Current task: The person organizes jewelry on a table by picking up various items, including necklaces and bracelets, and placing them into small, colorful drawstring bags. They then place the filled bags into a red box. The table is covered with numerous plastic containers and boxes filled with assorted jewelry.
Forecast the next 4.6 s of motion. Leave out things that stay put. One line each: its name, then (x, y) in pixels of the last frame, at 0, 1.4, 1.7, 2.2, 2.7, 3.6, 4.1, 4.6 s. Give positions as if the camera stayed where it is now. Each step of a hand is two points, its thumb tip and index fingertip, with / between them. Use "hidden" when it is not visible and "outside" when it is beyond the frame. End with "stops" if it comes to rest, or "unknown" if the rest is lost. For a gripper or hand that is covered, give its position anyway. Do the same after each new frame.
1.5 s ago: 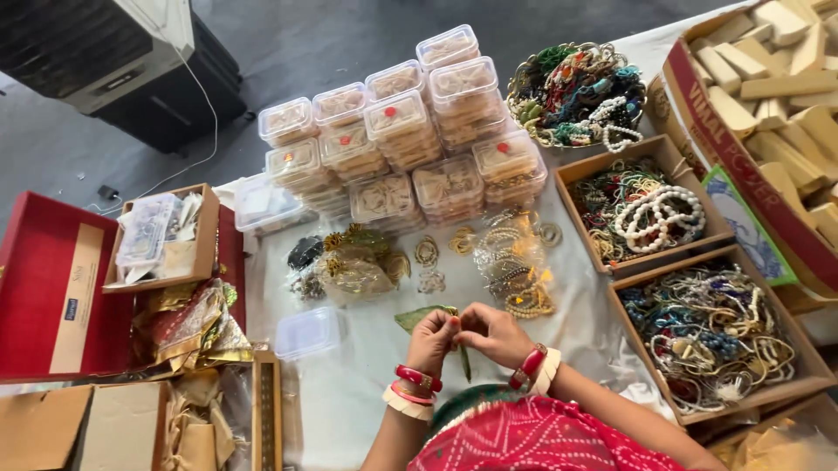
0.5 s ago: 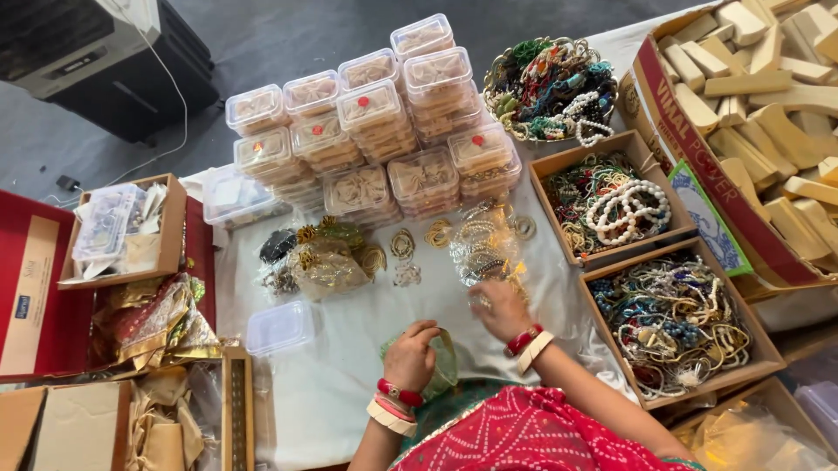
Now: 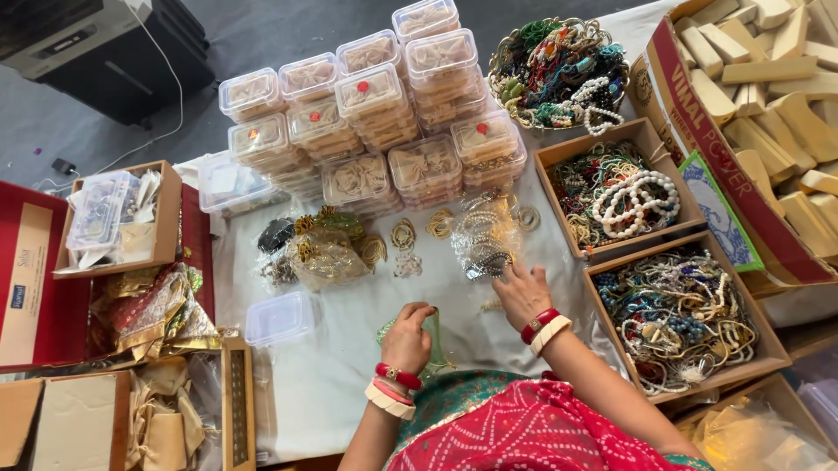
green drawstring pouch: (422, 343) (384, 325) (390, 342) (397, 353) (401, 354) (454, 351) (454, 340) (454, 335)
packet of gold bead bracelets: (499, 298) (452, 308) (441, 332) hidden hidden hidden hidden hidden
left hand: (420, 332)/(432, 311) (424, 318)/(430, 301) (427, 321)/(433, 308) (442, 322)/(440, 305) (451, 325)/(449, 323) (462, 334)/(461, 315) (448, 316)/(446, 291) (451, 311)/(453, 293)
right hand: (510, 294)/(501, 290) (447, 317)/(443, 305) (441, 340)/(437, 325) (450, 342)/(446, 326) (459, 353)/(451, 351) (472, 321)/(454, 296) (471, 318)/(473, 291) (473, 312)/(474, 308)

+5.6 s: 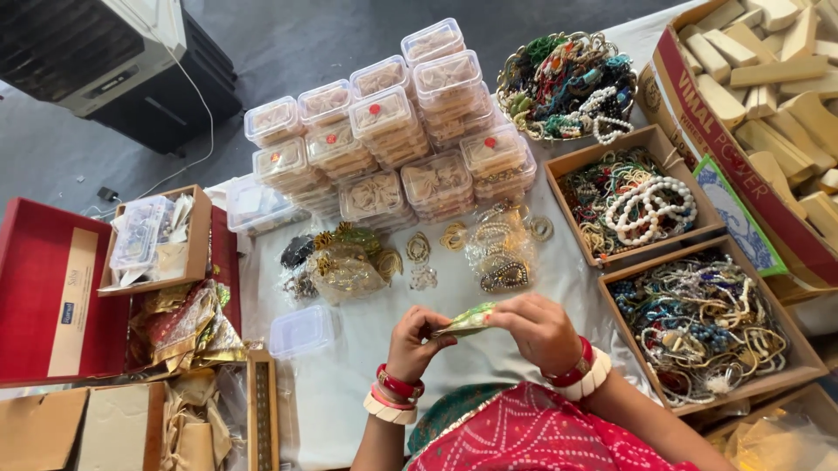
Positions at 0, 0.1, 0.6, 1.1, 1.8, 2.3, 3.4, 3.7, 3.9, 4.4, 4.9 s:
green drawstring pouch: (469, 321) (478, 315) (476, 322) (465, 314) (462, 318) (459, 312) (370, 293) (362, 293) stops
white and gold drawstring pouch: hidden hidden hidden hidden hidden hidden hidden hidden hidden (218, 339) (340, 316)
left hand: (455, 339)/(446, 324) (453, 340)/(444, 331) (449, 331)/(447, 309) (436, 315)/(442, 309) (421, 318)/(424, 309) (361, 320)/(368, 320) (351, 298)/(347, 292) (342, 296)/(320, 283) (293, 307)/(276, 304) (251, 340)/(231, 353) (350, 307)/(352, 322)
right hand: (502, 310)/(493, 311) (502, 309)/(495, 308) (500, 305)/(495, 303) (493, 307)/(488, 289) (499, 302)/(491, 292) (524, 290)/(517, 291) (516, 293)/(507, 287) (519, 293)/(512, 286) (519, 291)/(512, 283) (508, 293)/(502, 288) (482, 315)/(476, 306)

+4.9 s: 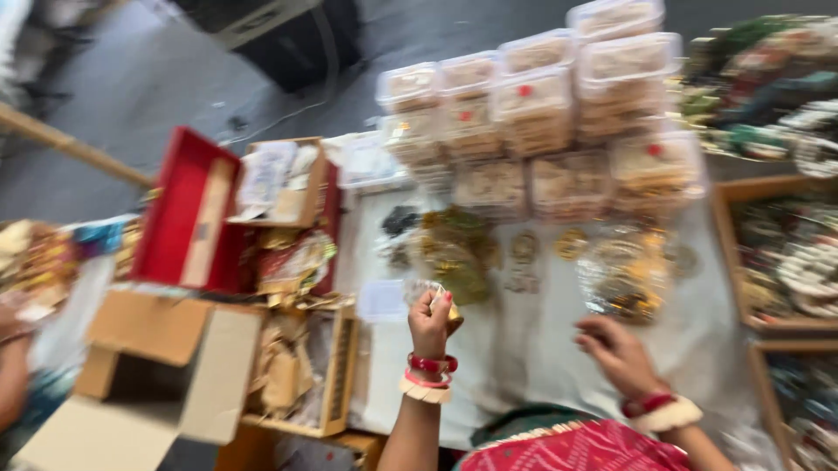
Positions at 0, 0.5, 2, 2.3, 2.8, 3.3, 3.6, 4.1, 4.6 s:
packet of dark bead bracelets: (621, 296) (621, 296) (614, 298) (587, 316) (561, 341) (544, 342) (532, 343) hidden hidden
white and gold drawstring pouch: (433, 300) (541, 346) (537, 348) (536, 357) (490, 343) (497, 346) (514, 317) (515, 347) (553, 340)
left hand: (445, 293)/(444, 308) (548, 330)/(551, 344) (529, 345)/(534, 316) (537, 350)/(543, 318) (539, 358)/(544, 320) (571, 379)/(571, 341) (584, 364)/(590, 332) (590, 357)/(581, 321) (538, 341)/(526, 306)
right hand: (584, 338)/(578, 326) (556, 367)/(555, 349) (626, 311)/(627, 302) (599, 321)/(604, 306) (552, 355)/(560, 339) (561, 364)/(556, 352) (600, 370)/(566, 349) (576, 354)/(562, 334) (587, 352)/(587, 347)

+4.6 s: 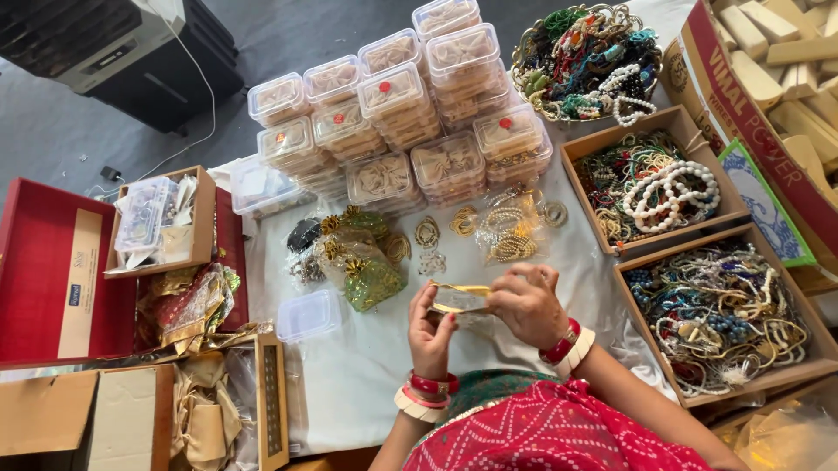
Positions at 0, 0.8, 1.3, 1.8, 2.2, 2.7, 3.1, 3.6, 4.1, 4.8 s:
white and gold drawstring pouch: (461, 309) (474, 292) (480, 302) (474, 295) (484, 280) (431, 305) (387, 302) (376, 299) stops
left hand: (450, 314)/(434, 286) (447, 313)/(434, 286) (455, 282)/(458, 274) (385, 289)/(390, 291) (480, 283)/(439, 247) (416, 310)/(414, 306) (377, 310)/(365, 302) (288, 322)/(280, 322) (271, 311)/(257, 306) (297, 276)/(291, 267)
right hand: (489, 310)/(488, 306) (504, 287)/(494, 271) (524, 280)/(519, 260) (565, 260)/(557, 256) (543, 275)/(542, 273) (555, 267)/(557, 252) (543, 273)/(543, 254) (546, 265)/(543, 249) (542, 252)/(541, 237) (524, 274)/(521, 256)

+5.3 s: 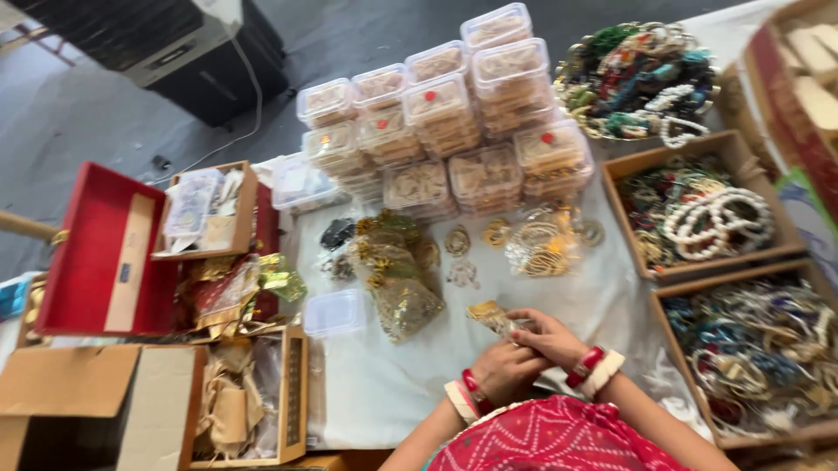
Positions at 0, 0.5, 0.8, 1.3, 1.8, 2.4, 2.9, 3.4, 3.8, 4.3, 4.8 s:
white and gold drawstring pouch: (498, 321) (523, 340) (524, 324) (499, 300) (495, 329) (483, 333) (470, 335) (470, 335) (428, 312) (461, 289) (487, 273)
packet of gold bead bracelets: (545, 260) (545, 260) (545, 260) (545, 260) (545, 260) (539, 247) (544, 239) (502, 288) (489, 310) hidden hidden
left hand: (545, 387)/(555, 364) (485, 316)/(471, 288) (487, 321)/(491, 311) (494, 316)/(483, 324) (489, 317)/(473, 325) (473, 316)/(487, 298) (471, 310)/(482, 298) (480, 307)/(480, 290) (460, 309)/(474, 288) (511, 314)/(526, 297) (529, 333)/(546, 314)
right hand: (516, 330)/(508, 314) (538, 307)/(526, 304) (543, 298)/(532, 293) (521, 311)/(529, 283) (519, 311)/(513, 301) (522, 267)/(526, 243) (546, 265)/(544, 256) (515, 296)/(502, 285) (489, 316)/(492, 305) (495, 323)/(495, 313) (533, 295)/(519, 296)

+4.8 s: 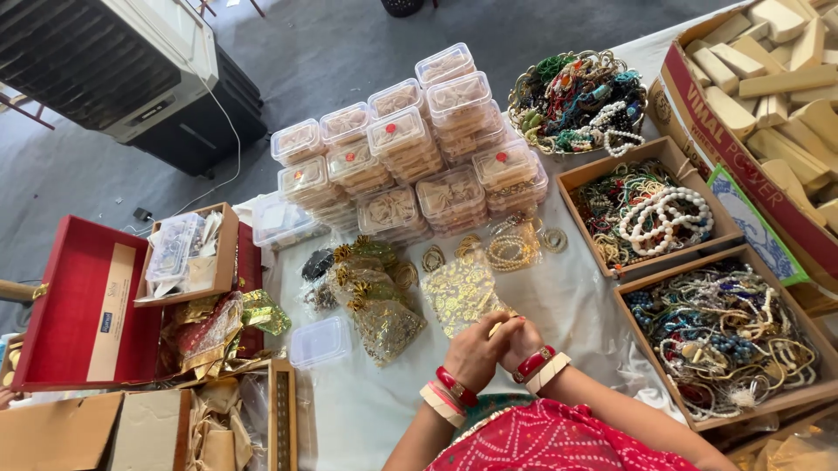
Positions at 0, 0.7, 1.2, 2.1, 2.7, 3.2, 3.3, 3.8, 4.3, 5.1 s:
white and gold drawstring pouch: (462, 292) (501, 318) (478, 317) (463, 309) (458, 331) (454, 321) (457, 323) (468, 330) (321, 341) (367, 332)
left hand: (505, 343)/(518, 323) (491, 329)/(481, 289) (436, 299)/(444, 295) (408, 306)/(427, 298) (411, 313)/(431, 307) (362, 331)/(378, 332) (363, 332)/(378, 332) (469, 341)/(464, 331) (313, 352)/(310, 346) (355, 328)/(337, 330)
right hand: (510, 310)/(497, 312) (492, 320)/(481, 314) (517, 310)/(517, 255) (497, 310)/(497, 266) (500, 320)/(487, 296) (545, 295)/(529, 291) (542, 297)/(528, 292) (529, 301)/(519, 296) (529, 298)/(520, 289) (510, 320)/(505, 303)

